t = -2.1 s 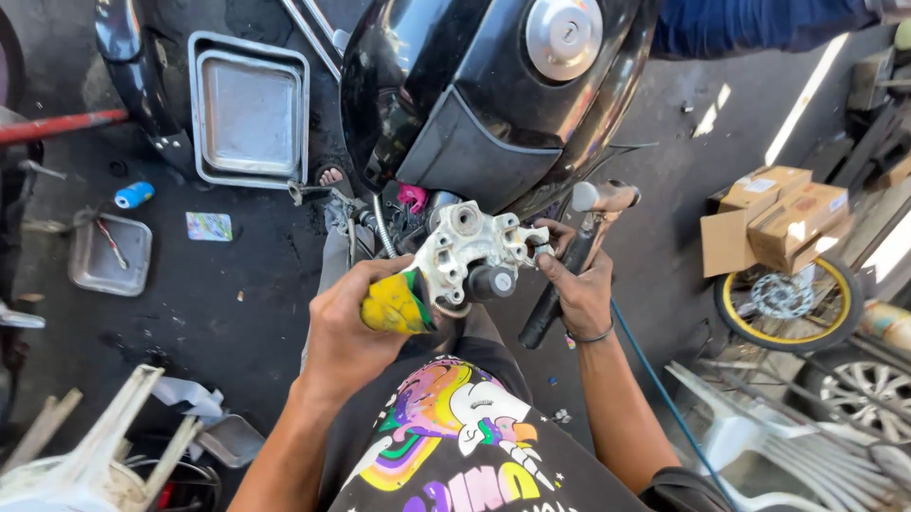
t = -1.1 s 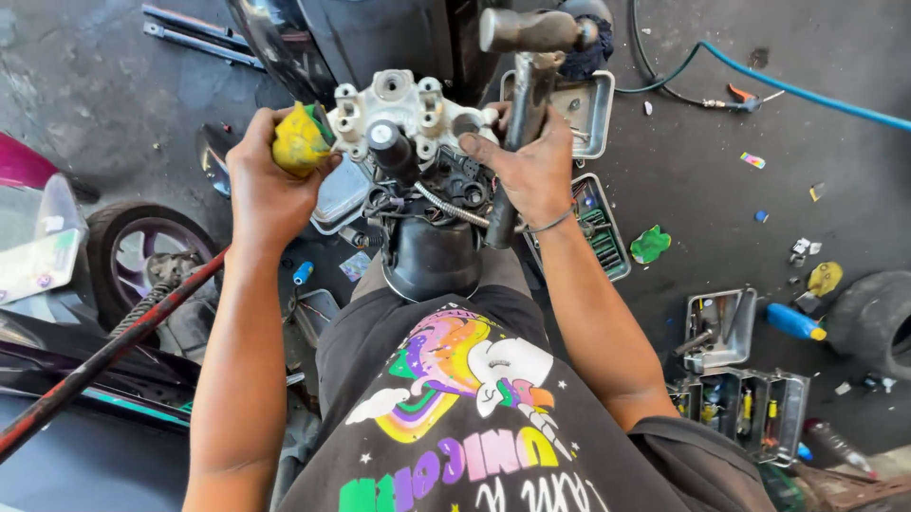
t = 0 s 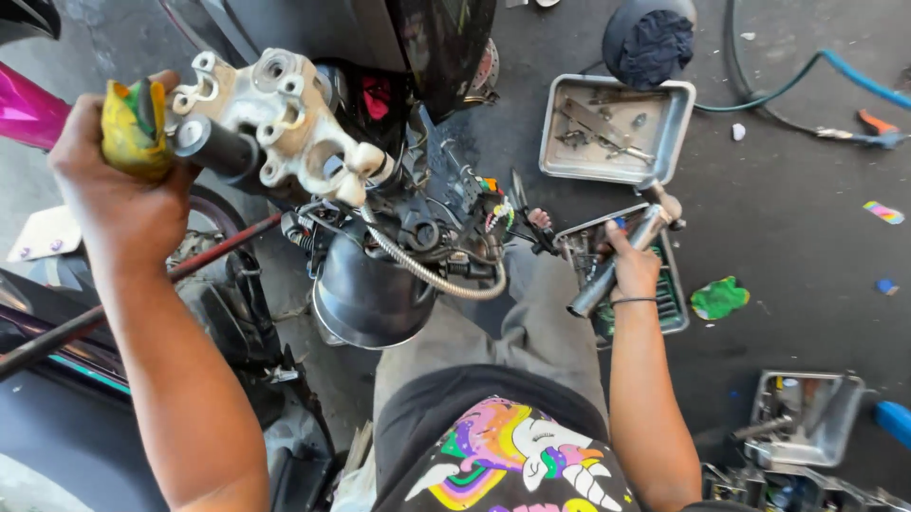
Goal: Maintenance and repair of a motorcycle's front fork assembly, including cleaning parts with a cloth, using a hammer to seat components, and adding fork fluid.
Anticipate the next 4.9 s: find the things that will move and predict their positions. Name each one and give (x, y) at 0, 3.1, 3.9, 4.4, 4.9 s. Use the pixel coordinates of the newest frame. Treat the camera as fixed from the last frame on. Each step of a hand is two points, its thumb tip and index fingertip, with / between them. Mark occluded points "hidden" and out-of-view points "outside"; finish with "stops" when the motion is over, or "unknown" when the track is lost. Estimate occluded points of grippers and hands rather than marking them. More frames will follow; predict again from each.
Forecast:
ball-peen hammer with metal handle: (629, 249) (618, 85) (612, 91) (608, 90) (617, 140)
yellow and green cloth: (135, 128) hidden hidden hidden (354, 158)
right hand: (609, 220)/(617, 231) (621, 67)/(615, 76) (618, 73)/(611, 82) (612, 73)/(606, 80) (619, 134)/(615, 130)

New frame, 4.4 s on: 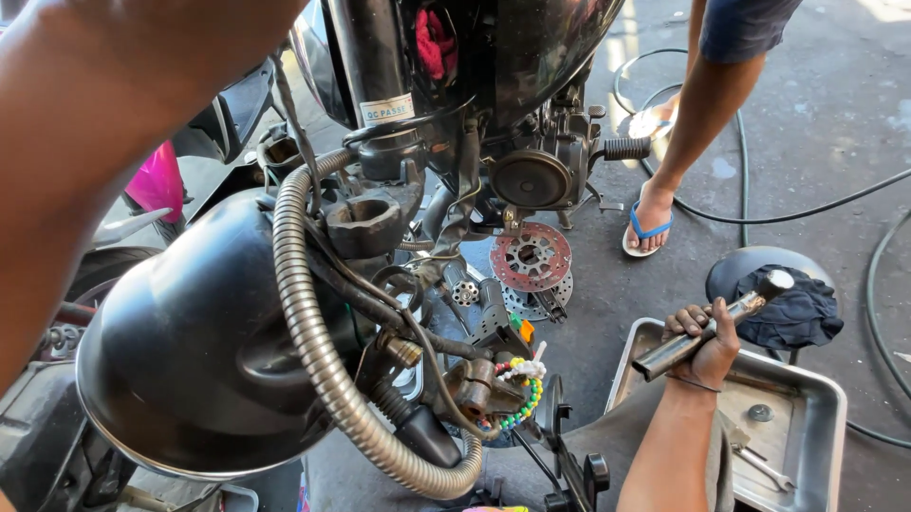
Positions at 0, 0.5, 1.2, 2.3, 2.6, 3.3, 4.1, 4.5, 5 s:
ball-peen hammer with metal handle: (715, 323) (748, 368) (532, 222) outside outside outside outside outside hidden
right hand: (722, 302)/(712, 311) (751, 358)/(741, 353) (494, 156)/(480, 187) outside outside outside outside outside outside

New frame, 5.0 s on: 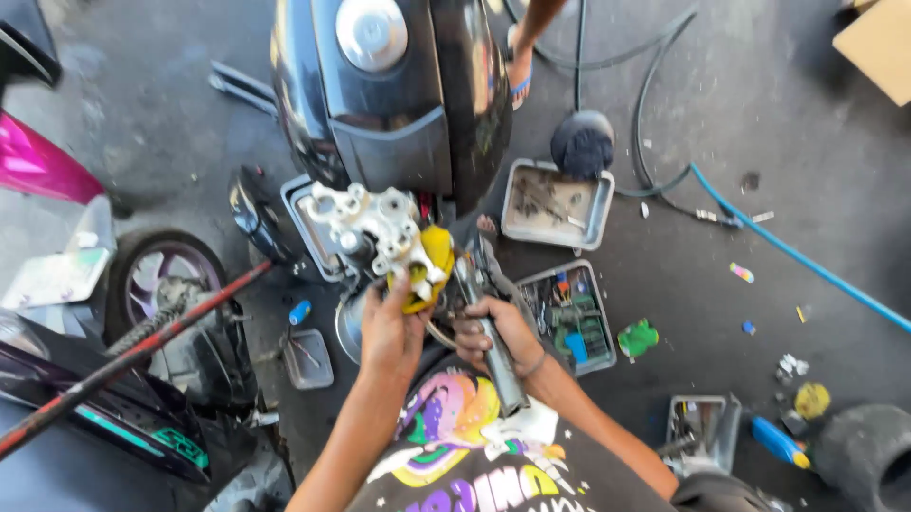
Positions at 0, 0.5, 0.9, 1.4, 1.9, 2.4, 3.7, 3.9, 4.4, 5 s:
right hand: (464, 308)/(473, 316) (467, 311)/(479, 316) (470, 319)/(480, 325) (465, 325)/(473, 335) (455, 315)/(466, 334) (452, 314)/(462, 333) (455, 322)/(466, 327) (469, 319)/(479, 322) (450, 332)/(463, 332) (475, 316)/(485, 320)

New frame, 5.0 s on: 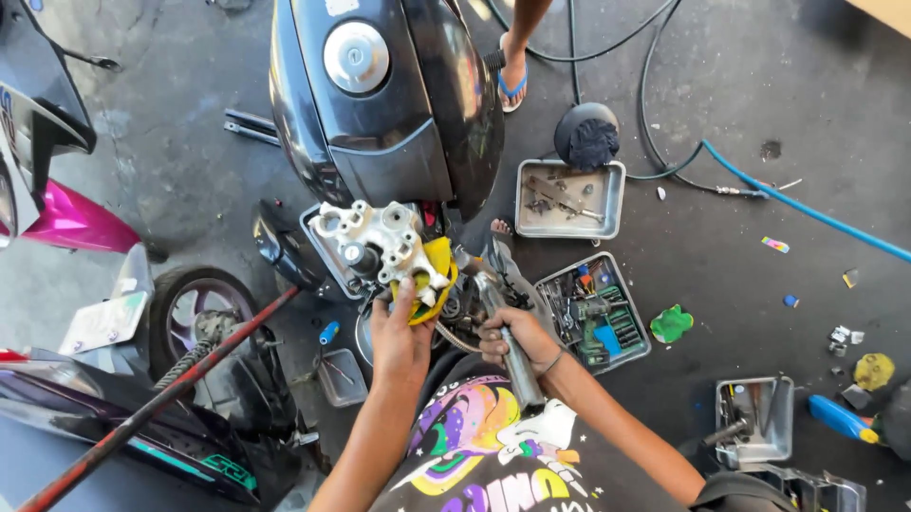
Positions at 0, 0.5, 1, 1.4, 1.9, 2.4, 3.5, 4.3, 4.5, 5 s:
ball-peen hammer with metal handle: (505, 330) (503, 346) (495, 364) (488, 363) (487, 337) (487, 349) (482, 348) (574, 339) (615, 334) (661, 367)
yellow and green cloth: (437, 273) (437, 279) (435, 280) (436, 280) (432, 275) (434, 280) (435, 280) (433, 282) (429, 278) (317, 320)
left hand: (404, 279)/(400, 285) (405, 284)/(399, 289) (407, 280)/(401, 286) (406, 283)/(399, 287) (405, 282)/(399, 288) (405, 283)/(396, 288) (409, 285)/(400, 292) (403, 288)/(406, 281) (394, 299)/(405, 285) (289, 297)/(284, 336)
right hand: (484, 321)/(494, 325) (482, 336)/(490, 336) (468, 339)/(473, 350) (463, 331)/(475, 347) (459, 329)/(476, 341) (465, 333)/(477, 344) (458, 337)/(469, 342) (556, 345)/(558, 336) (601, 341)/(610, 333) (646, 366)/(650, 385)

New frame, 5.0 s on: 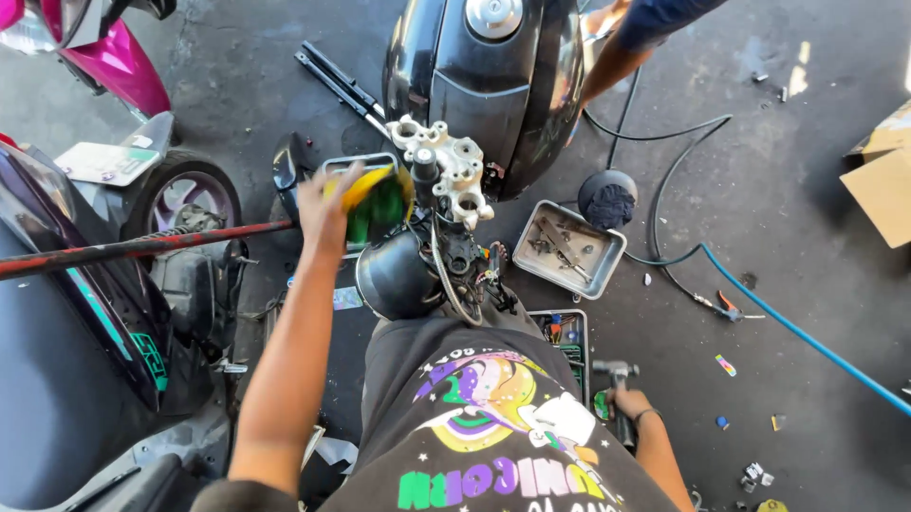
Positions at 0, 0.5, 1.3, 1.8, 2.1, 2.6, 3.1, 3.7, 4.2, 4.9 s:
ball-peen hammer with metal handle: (622, 398) (567, 423) (546, 448) (603, 409) (631, 336) (582, 173) (574, 143) (572, 135) (566, 138) (561, 149)
yellow and green cloth: (372, 199) (397, 131) (400, 150) (408, 169) (403, 172) (406, 174) (418, 194) (439, 205) (443, 207) (438, 213)
silver fork triple clamp with ignition lock: (444, 164) (454, 172) (462, 178) (472, 172) (475, 162) (473, 157) (486, 157) (491, 156) (484, 162) (478, 169)
left hand: (360, 165)/(337, 200) (404, 127)/(410, 123) (406, 148)/(404, 148) (407, 163)/(408, 154) (407, 160)/(406, 157) (403, 158)/(406, 157) (422, 180)/(414, 182) (458, 195)/(432, 186) (474, 205)/(435, 190) (464, 221)/(437, 196)
right hand: (608, 394)/(607, 412) (550, 426)/(559, 428) (534, 453)/(531, 459) (573, 417)/(593, 417) (605, 335)/(617, 341) (538, 171)/(563, 166) (535, 151)/(556, 143) (529, 146)/(550, 134) (531, 146)/(555, 138) (530, 150)/(552, 143)

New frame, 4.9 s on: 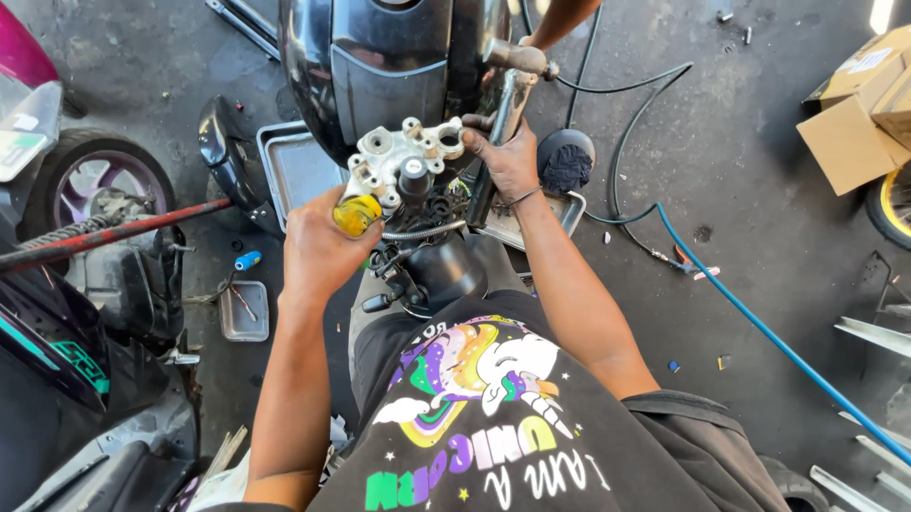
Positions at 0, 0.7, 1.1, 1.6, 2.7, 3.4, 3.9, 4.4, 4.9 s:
ball-peen hammer with metal handle: (500, 125) (503, 126) (536, 180) (563, 264) (580, 253) (570, 273) (542, 289) (546, 304) (536, 305)
yellow and green cloth: (356, 215) (359, 216) (282, 233) (300, 197) (287, 173) (341, 169) stops
left hand: (385, 223)/(354, 194) (373, 237)/(352, 192) (316, 236)/(276, 184) (292, 198)/(276, 192) (273, 191)/(261, 162) (378, 188)/(329, 164) (386, 204)/(335, 167) stops
right hand: (464, 129)/(490, 118) (461, 125)/(488, 119) (501, 177)/(521, 173) (538, 262)/(550, 268) (559, 252)/(566, 255) (553, 274)/(559, 284) (523, 293)/(534, 299) (528, 309)/(540, 318) (520, 309)/(530, 317)

